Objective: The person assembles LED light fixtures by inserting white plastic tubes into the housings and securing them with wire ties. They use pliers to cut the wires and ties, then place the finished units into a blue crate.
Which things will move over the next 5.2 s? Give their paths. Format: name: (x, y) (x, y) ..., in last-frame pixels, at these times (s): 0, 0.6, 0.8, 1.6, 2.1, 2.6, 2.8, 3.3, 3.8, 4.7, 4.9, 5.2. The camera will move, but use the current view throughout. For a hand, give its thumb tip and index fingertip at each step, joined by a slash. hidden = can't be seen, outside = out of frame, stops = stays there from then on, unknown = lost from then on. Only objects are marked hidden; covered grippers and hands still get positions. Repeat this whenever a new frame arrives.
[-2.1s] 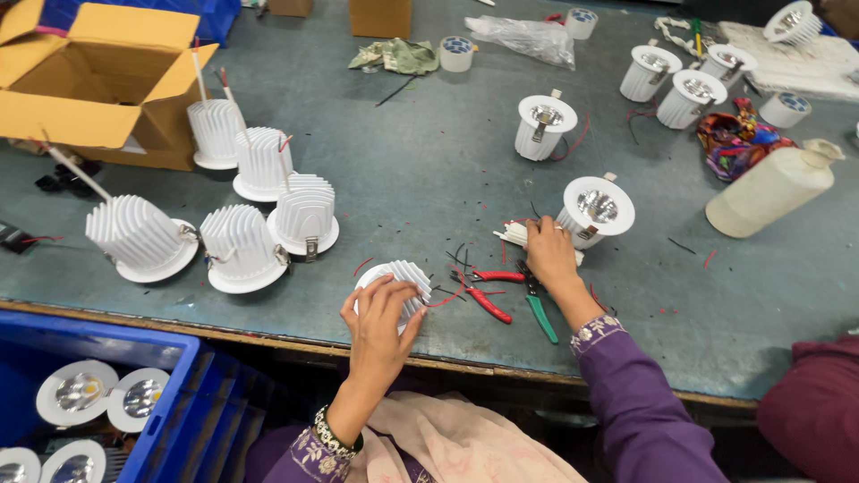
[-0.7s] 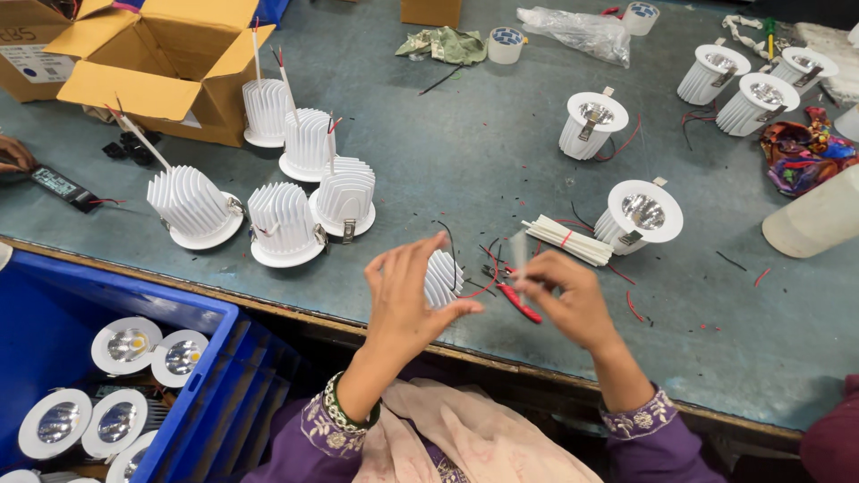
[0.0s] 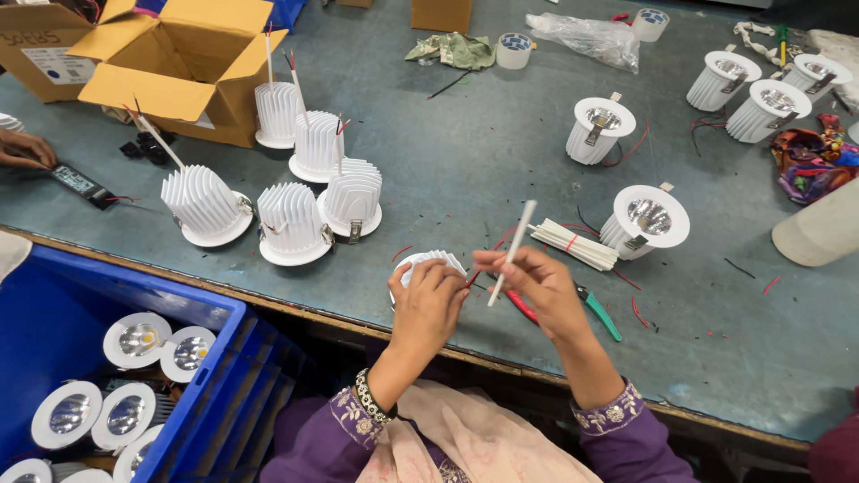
white finned LED light fixture: (429, 272) (429, 272) (429, 272) (429, 272) (429, 272) (429, 272) (429, 272) (407, 276) (429, 283) (444, 278) (449, 280) (438, 277)
single white tube: (511, 252) (607, 225) (621, 230) (630, 243) (617, 247) (551, 251) (544, 255) (560, 264) (490, 283) (480, 294) (488, 294) (491, 292)
left hand: (466, 292)/(463, 285) (498, 298)/(496, 290) (499, 300)/(496, 292) (498, 302)/(493, 292) (497, 300)/(492, 291) (498, 304)/(497, 290) (502, 305)/(497, 277) (464, 287)/(460, 281) (442, 327)/(436, 255) (438, 310)/(424, 255) (448, 318)/(439, 261) (448, 314)/(438, 256)
right hand: (506, 269)/(494, 267) (603, 232)/(588, 228) (610, 243)/(596, 233) (603, 254)/(597, 241) (586, 257)/(581, 245) (533, 268)/(531, 259) (527, 269)/(525, 261) (534, 273)/(537, 263) (474, 291)/(474, 280) (462, 304)/(461, 289) (466, 298)/(471, 294) (464, 295)/(469, 289)

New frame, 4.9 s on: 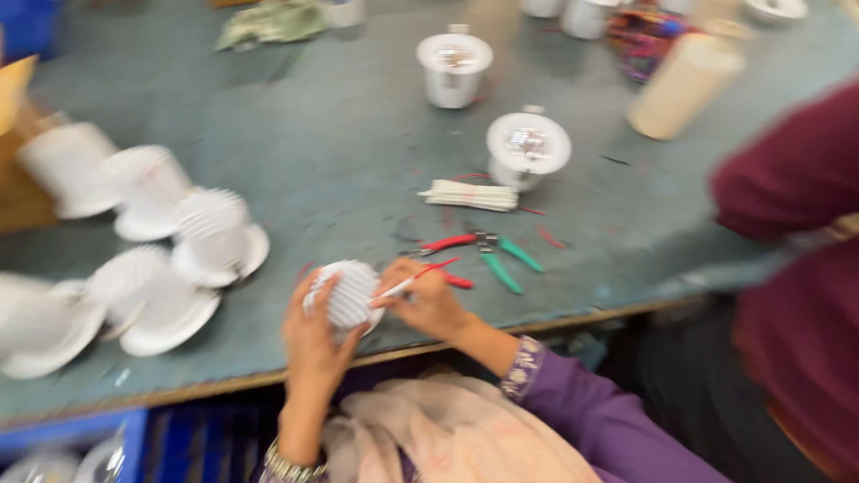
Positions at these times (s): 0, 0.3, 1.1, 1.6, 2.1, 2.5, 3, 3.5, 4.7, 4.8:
white finned LED light fixture: (345, 297) (340, 294) (337, 294) (310, 309) (310, 309) (310, 309) (353, 312) (353, 313) (356, 301) (356, 301)
single white tube: (395, 290) (398, 286) (400, 279) (408, 277) (395, 273) (399, 266) (410, 267) (413, 265) hidden hidden
red-handled wire cutters: (443, 259) (443, 259) (443, 259) (443, 259) (443, 259) (443, 259) (443, 259) (443, 259) (427, 250) (430, 251)
left hand: (366, 326)/(332, 276) (364, 322)/(328, 271) (375, 324)/(326, 267) (408, 290)/(405, 273) (398, 280)/(385, 275) (400, 275)/(387, 271) (390, 282)/(385, 280) (389, 292)/(385, 283) (403, 305)/(404, 292) (401, 302)/(402, 289)
right hand: (374, 303)/(377, 296) (373, 299)/(375, 292) (383, 295)/(382, 273) (432, 273)/(431, 258) (408, 257)/(411, 255) (414, 249)/(414, 250) (443, 243)/(443, 241) (456, 229)/(445, 230) (437, 274)/(438, 232) (437, 264)/(438, 224)

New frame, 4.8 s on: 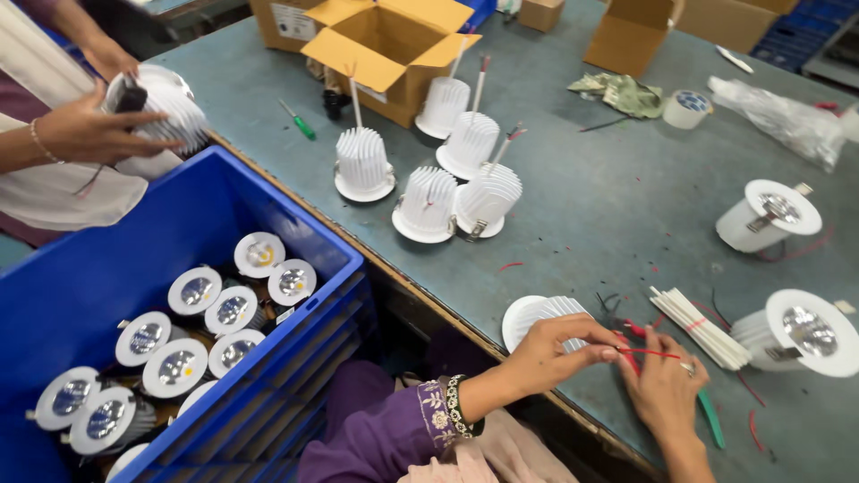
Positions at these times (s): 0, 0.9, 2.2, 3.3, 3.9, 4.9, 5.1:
red-handled wire cutters: (628, 342) (677, 387) (666, 356) (650, 325) stops
left hand: (614, 357)/(620, 348) (627, 360)/(629, 348) (636, 372)/(640, 358) (626, 366)/(625, 362) (635, 384)/(632, 368) (639, 360)/(630, 353) (634, 361)/(625, 355)
right hand: (623, 358)/(653, 327) (643, 385)/(660, 366) (644, 356)/(666, 349) (661, 360)/(669, 356) (655, 360)/(663, 358) (652, 344)/(645, 353) (654, 346)/(645, 366)

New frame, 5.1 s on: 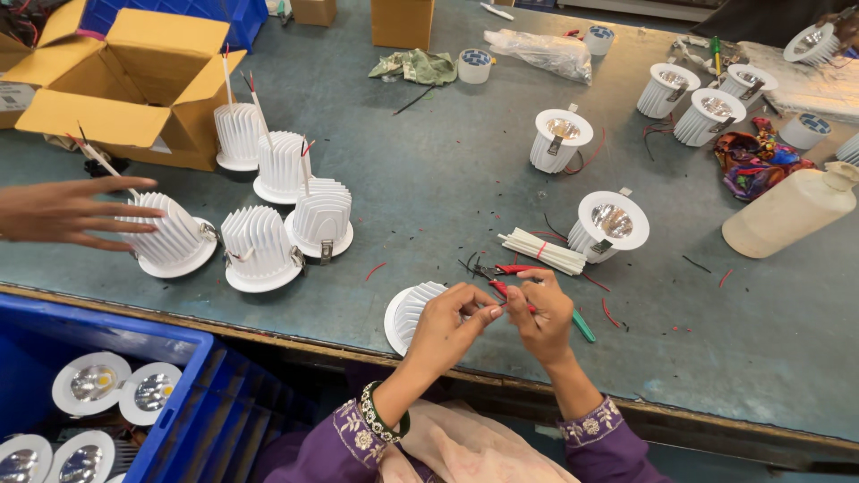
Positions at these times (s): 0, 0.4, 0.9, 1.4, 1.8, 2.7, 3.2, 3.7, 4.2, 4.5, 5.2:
green-handled wire strippers: (578, 319) (578, 319) (557, 301) (554, 286) (492, 312) (492, 309) (491, 313) (489, 320) (486, 315) (476, 314) (501, 294)
left hand: (499, 311)/(491, 308) (492, 304)/(488, 305) (469, 297)/(470, 298) (460, 296)/(462, 298) (449, 292)/(452, 293) (456, 298)/(458, 295) (456, 297)/(459, 293) (459, 300)/(462, 294) (458, 287)/(463, 286) (457, 284)/(461, 285) (461, 298)/(465, 302)
right hand: (510, 289)/(512, 308) (504, 306)/(499, 311) (544, 320)/(562, 296) (571, 298)/(548, 306) (488, 328)/(488, 306) (499, 339)/(486, 303) (487, 336)/(487, 305) (461, 355)/(481, 327) (478, 331)/(476, 341) (478, 334)/(462, 330) (505, 315)/(487, 292)

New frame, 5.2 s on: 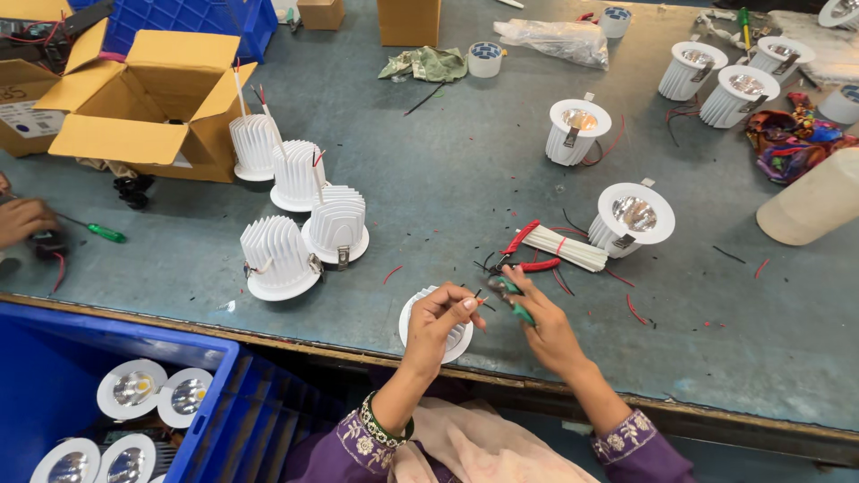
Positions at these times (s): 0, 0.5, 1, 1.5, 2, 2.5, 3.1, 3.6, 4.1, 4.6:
green-handled wire strippers: (513, 297) (509, 299) (509, 295) (508, 294) (505, 293) (502, 295) (500, 301) (509, 303) (514, 305) (619, 263)
right hand: (519, 316)/(500, 294) (518, 315)/(492, 288) (518, 310)/(490, 280) (514, 303)/(485, 281) (516, 306)/(481, 274) (504, 307)/(481, 286) (492, 313)/(481, 290) (492, 325)/(514, 306) (498, 328)/(516, 312) (616, 274)/(586, 289)

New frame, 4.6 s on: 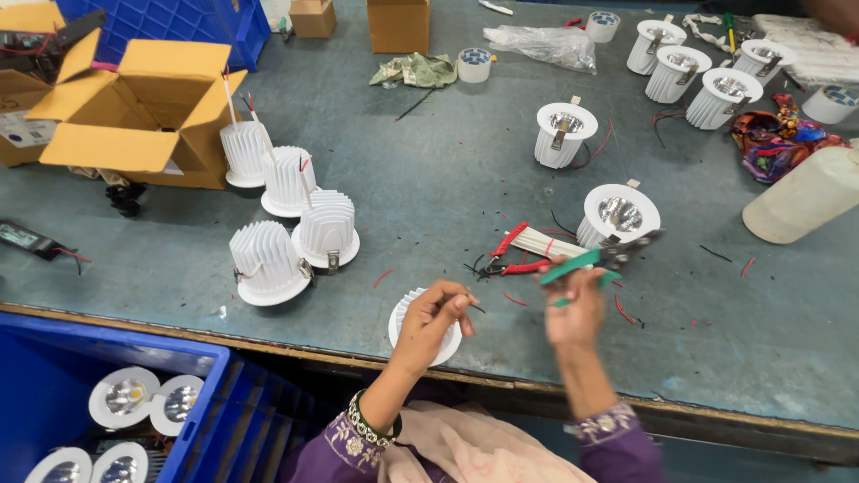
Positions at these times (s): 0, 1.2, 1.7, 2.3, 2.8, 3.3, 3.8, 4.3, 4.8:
white finned LED light fixture: (424, 326) (413, 322) (203, 348) (191, 236) (198, 245) stops
white finned LED light fixture: (617, 217) (617, 217) (617, 217) (617, 217) (622, 216) (660, 223) (480, 283) (419, 314) (410, 313)
single white tube: hidden (438, 285) (36, 335) (188, 176) (207, 177) stops
green-handled wire strippers: (597, 260) (499, 311) (487, 309) (526, 294) (542, 319) stops
left hand: (461, 298)/(467, 300) (438, 339)/(391, 285) (221, 356)/(167, 339) (221, 238)/(144, 227) (184, 351)/(162, 346) (280, 380)/(277, 363) (482, 385)/(423, 291) (438, 328)/(398, 276) (407, 332)/(372, 293)
right hand: (603, 274)/(574, 290) (520, 319)/(534, 309) (515, 317)/(529, 309) (525, 315)/(542, 302) (604, 229)/(631, 206) (705, 223)/(704, 227) (532, 284)/(508, 277) (546, 269)/(546, 265) (551, 243)/(552, 227)

